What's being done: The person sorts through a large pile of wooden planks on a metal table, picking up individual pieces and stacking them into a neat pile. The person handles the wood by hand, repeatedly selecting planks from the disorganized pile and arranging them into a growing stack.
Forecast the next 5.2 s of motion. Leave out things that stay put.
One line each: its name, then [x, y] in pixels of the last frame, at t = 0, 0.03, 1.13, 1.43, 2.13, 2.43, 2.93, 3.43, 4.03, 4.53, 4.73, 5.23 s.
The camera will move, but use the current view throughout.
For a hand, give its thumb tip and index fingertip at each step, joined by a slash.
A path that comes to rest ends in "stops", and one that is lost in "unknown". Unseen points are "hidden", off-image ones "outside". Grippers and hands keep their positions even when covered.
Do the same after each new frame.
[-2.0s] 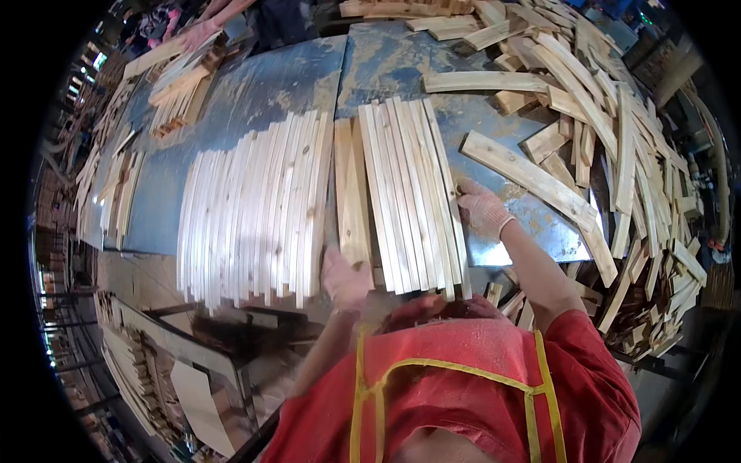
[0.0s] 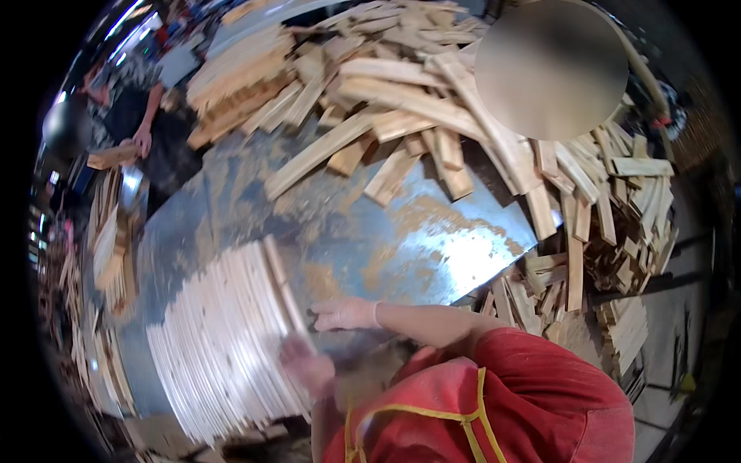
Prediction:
row of planks on edge: [229, 345] [232, 336] [236, 332] [236, 332] [236, 332] [236, 332] [236, 332] [242, 328] [271, 326] stops
wide pinkish plank: hidden hidden [387, 233] [355, 255] [322, 264] [325, 272] [348, 270] [305, 305] hidden hidden hidden hidden
long pale plank: [486, 118] [486, 118] [418, 173] [367, 249] [330, 254] [333, 264] [353, 268] [311, 303] hidden hidden hidden hidden
pale wooden plank: hidden hidden hidden hidden [398, 48] [400, 116] [362, 264] [319, 301] hidden hidden hidden hidden
pinkish wooden plank: hidden hidden hidden hidden hidden hidden hidden [519, 218] [488, 200] [414, 218] [401, 241] [358, 280]
tan wooden plank: hidden hidden hidden hidden hidden hidden hidden [520, 140] [520, 140] [495, 157] [475, 173] [456, 223]
left hand: [327, 341]/[300, 324] [319, 343]/[290, 327] [410, 256]/[403, 246] [381, 277]/[373, 272] [353, 303]/[336, 307] [355, 301]/[339, 297] [377, 296]/[347, 285] [333, 340]/[307, 325] [440, 263]/[405, 246] [425, 248]/[432, 243] [419, 276]/[414, 267] [391, 324]/[379, 308]
right hand: [336, 305]/[327, 295] [337, 292]/[328, 279] [452, 251]/[456, 214] [414, 319]/[407, 279] [434, 86]/[435, 62] [440, 183]/[436, 150] [389, 299]/[386, 301] [345, 307]/[338, 296] [489, 229]/[473, 185] [485, 142]/[509, 118] [485, 164]/[499, 152] [460, 214]/[437, 206]

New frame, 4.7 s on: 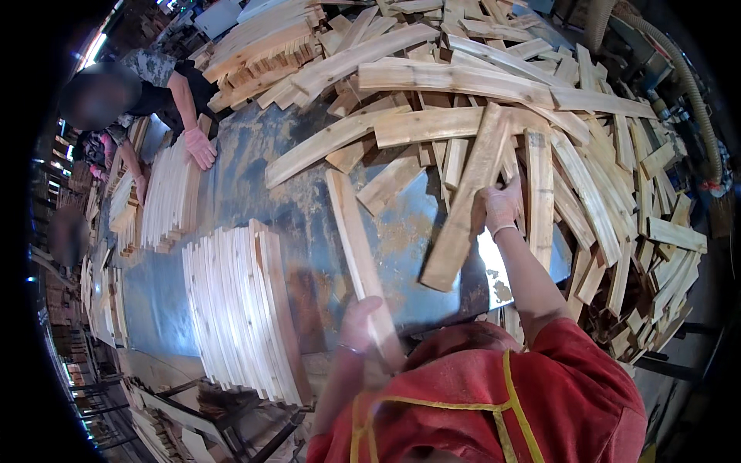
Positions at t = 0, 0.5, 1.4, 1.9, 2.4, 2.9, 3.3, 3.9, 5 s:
row of planks on edge: [243, 315] [243, 315] [243, 315] [243, 315] [243, 315] [243, 315] [243, 315] [244, 304] [199, 322]
pinkish wooden plank: [361, 264] [311, 296] [326, 294] [318, 306] [328, 302] [305, 303] [289, 307] hidden hidden
tan wooden plank: [465, 197] [414, 262] [339, 289] [324, 301] [329, 301] [312, 298] [298, 303] hidden hidden
knotty wooden plank: hidden hidden [413, 132] [335, 291] [343, 289] [321, 293] [306, 299] hidden hidden
honey-colored plank: hidden hidden hidden hidden hidden [254, 328] [242, 323] [185, 333] [185, 333]
left hand: [375, 301]/[377, 287] [340, 341]/[334, 322] [353, 317]/[347, 309] [340, 309]/[332, 289] [304, 390]/[311, 390] [243, 373]/[268, 361] [253, 365]/[258, 347] [202, 340]/[205, 347] [299, 285]/[273, 269]
right hand: [480, 187]/[502, 173] [426, 248]/[403, 235] [424, 158]/[424, 131] [345, 294]/[345, 283] [326, 289]/[339, 274] [307, 313]/[328, 275] [304, 311]/[313, 282] [274, 324]/[282, 315] [441, 177]/[439, 148]

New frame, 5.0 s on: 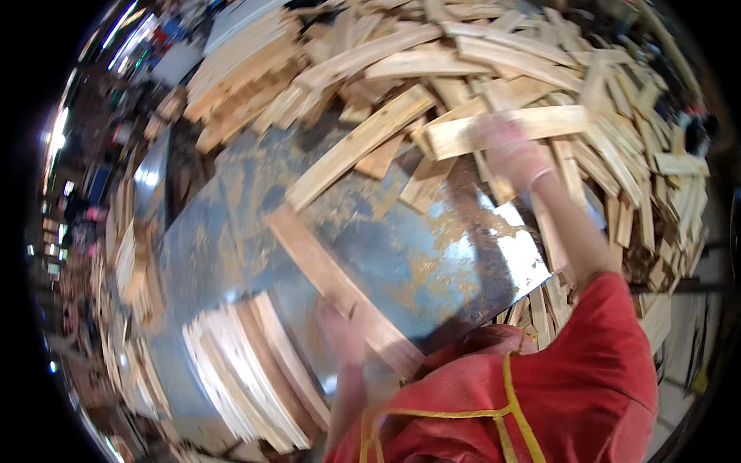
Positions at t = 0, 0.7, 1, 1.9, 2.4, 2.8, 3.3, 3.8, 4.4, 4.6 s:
reddish wooden plank: [339, 289] [364, 253] [353, 284] [373, 279] [367, 289] [379, 282] [343, 304] [338, 317] [343, 306] [337, 307]
pale wooden plank: [509, 130] [370, 246] [362, 282] [383, 276] [377, 283] [388, 279] [352, 304] [347, 315] [352, 304] [346, 305]
wide pale plank: hidden [535, 185] [529, 153] [434, 262] [435, 258] [442, 261] [377, 313] [369, 319] [369, 307] [366, 304]
long pale plank: hidden hidden [580, 128] [580, 128] [516, 199] [391, 297] [367, 314] [363, 321] [362, 310] [359, 305]
yellowish wooden plank: hidden hidden [574, 190] [574, 190] [574, 190] [574, 190] [574, 190] [514, 223] [379, 305] [376, 303]
knotty pale plank: hidden hidden hidden hidden hidden hidden [554, 95] [554, 95] [554, 95] [527, 98]
left hand: [360, 308]/[325, 299] [397, 312]/[364, 299] [372, 322]/[357, 309] [423, 298]/[379, 283] [406, 321]/[371, 299] [415, 322]/[376, 305] [392, 331]/[353, 314] [386, 339]/[356, 324] [404, 339]/[363, 329] [399, 343]/[363, 334]
right hand: [482, 162]/[472, 135] [375, 299]/[381, 283] [523, 217]/[547, 187] [491, 253]/[491, 243] [526, 251]/[517, 220] [446, 268]/[446, 252] [413, 315]/[401, 299] [525, 268]/[515, 244] [449, 216]/[444, 200] [531, 96]/[532, 99]

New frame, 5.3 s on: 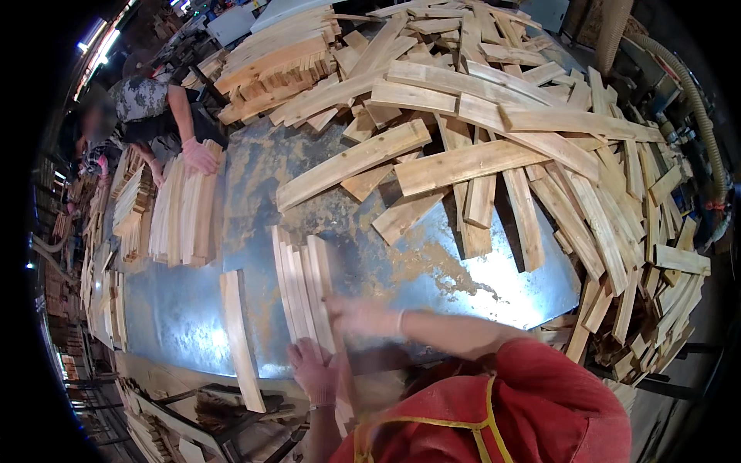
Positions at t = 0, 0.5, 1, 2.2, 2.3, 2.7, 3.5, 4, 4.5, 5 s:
reddish wooden plank: [291, 318] [296, 327] [307, 318] [306, 339] [306, 339] [306, 339] hidden hidden hidden hidden
pale wooden plank: [299, 321] [304, 326] [313, 316] [314, 338] [314, 338] [314, 338] hidden hidden hidden hidden
wide pale plank: [314, 324] [318, 324] [326, 318] [326, 337] [326, 337] [326, 337] hidden hidden hidden hidden
long pale plank: [307, 323] [311, 325] [319, 318] [321, 338] [321, 338] [321, 338] hidden hidden hidden hidden
yellowish wooden plank: [320, 324] [323, 323] [330, 317] [332, 335] [332, 335] [332, 335] hidden hidden hidden hidden
knotty pale plank: [329, 315] [329, 318] [333, 315] [339, 330] [339, 330] [339, 330] hidden hidden hidden hidden
golden wooden plank: hidden [487, 147] [444, 252] [390, 308] [364, 309] [327, 331] [327, 331] [327, 331] hidden hidden
light wooden plank: hidden hidden [514, 259] [514, 259] [514, 259] [514, 259] [502, 251] [382, 274] hidden hidden
wide pinkish plank: [240, 339] [240, 339] [240, 339] [241, 333] [246, 332] [258, 349] [235, 352] [271, 339] hidden hidden
bundle of wooden planks: hidden hidden hidden hidden hidden hidden hidden hidden [281, 324] [255, 283]
left hand: [334, 357]/[299, 341] [337, 363]/[302, 347] [342, 358]/[307, 342] [266, 383]/[240, 373] [275, 385]/[250, 372] [273, 388]/[271, 383] [268, 404]/[265, 402] [287, 368]/[287, 359] [261, 331]/[257, 320] [230, 305]/[222, 285]
right hand: [343, 316]/[336, 303] [506, 101]/[520, 81] [497, 206]/[506, 171] [381, 326]/[384, 289] [353, 323]/[358, 288] [305, 308]/[309, 280] [352, 265]/[365, 228] [332, 308]/[350, 294] [289, 338]/[296, 303] [274, 300]/[267, 260]

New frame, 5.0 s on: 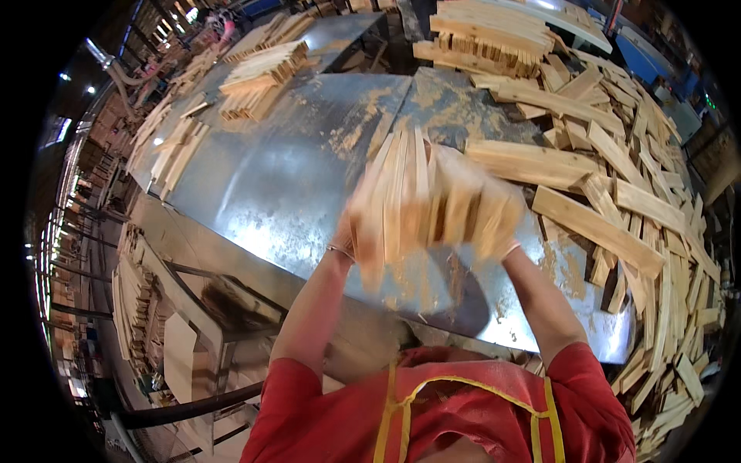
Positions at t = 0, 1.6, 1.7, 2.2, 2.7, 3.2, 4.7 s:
bundle of wooden planks: [426, 203] [319, 221] [317, 223] [312, 220] [314, 208] [317, 214] [325, 223]
smooth pale plank: hidden [447, 217] [449, 205] [305, 215] [351, 192] [347, 204] hidden
brown wooden plank: hidden [397, 149] [397, 149] [397, 149] [397, 149] [488, 193] hidden
left hand: [387, 207]/[382, 185] [336, 295]/[335, 270] [339, 289]/[346, 269] [295, 265]/[296, 237] [331, 269]/[327, 236] [324, 268]/[326, 251] [301, 240]/[298, 236]
right hand: [450, 228]/[460, 190] [491, 226]/[485, 199] [463, 232]/[465, 215] [332, 251]/[348, 250] [337, 232]/[338, 225] [496, 210]/[494, 173] [322, 138]/[326, 126]

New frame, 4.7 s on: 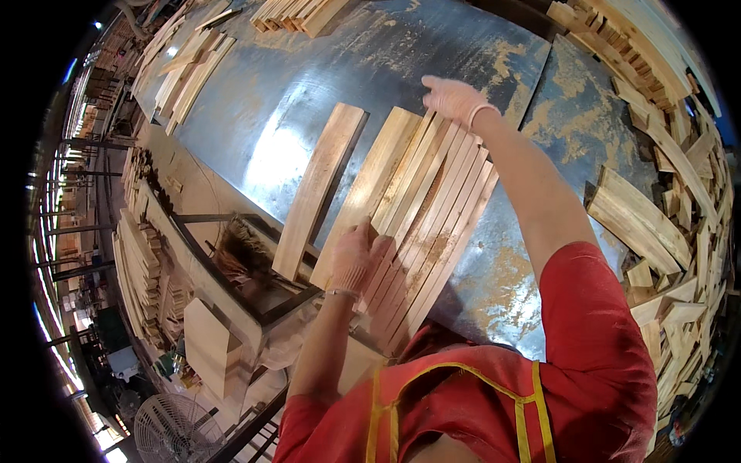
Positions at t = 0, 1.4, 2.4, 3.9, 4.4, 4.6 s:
bundle of wooden planks: [415, 220] [383, 254] [420, 220] [430, 233] stops
orange-yellow plank: [365, 191] [373, 197] [326, 179] [387, 239] stops
pale wooden plank: hidden hidden hidden [562, 278] [528, 290] [528, 286]
pale wooden plank: hidden hidden hidden [670, 325] [543, 295] [539, 288]
left hand: [378, 238]/[370, 228] [360, 176]/[350, 143] [316, 223]/[289, 204] [533, 320]/[549, 282] [524, 316]/[519, 300] [476, 332]/[483, 317]
right hand: [429, 96]/[431, 74] [485, 209]/[430, 197] [432, 269]/[453, 245] [648, 335]/[663, 338] [519, 335]/[523, 315] [511, 306]/[527, 287]

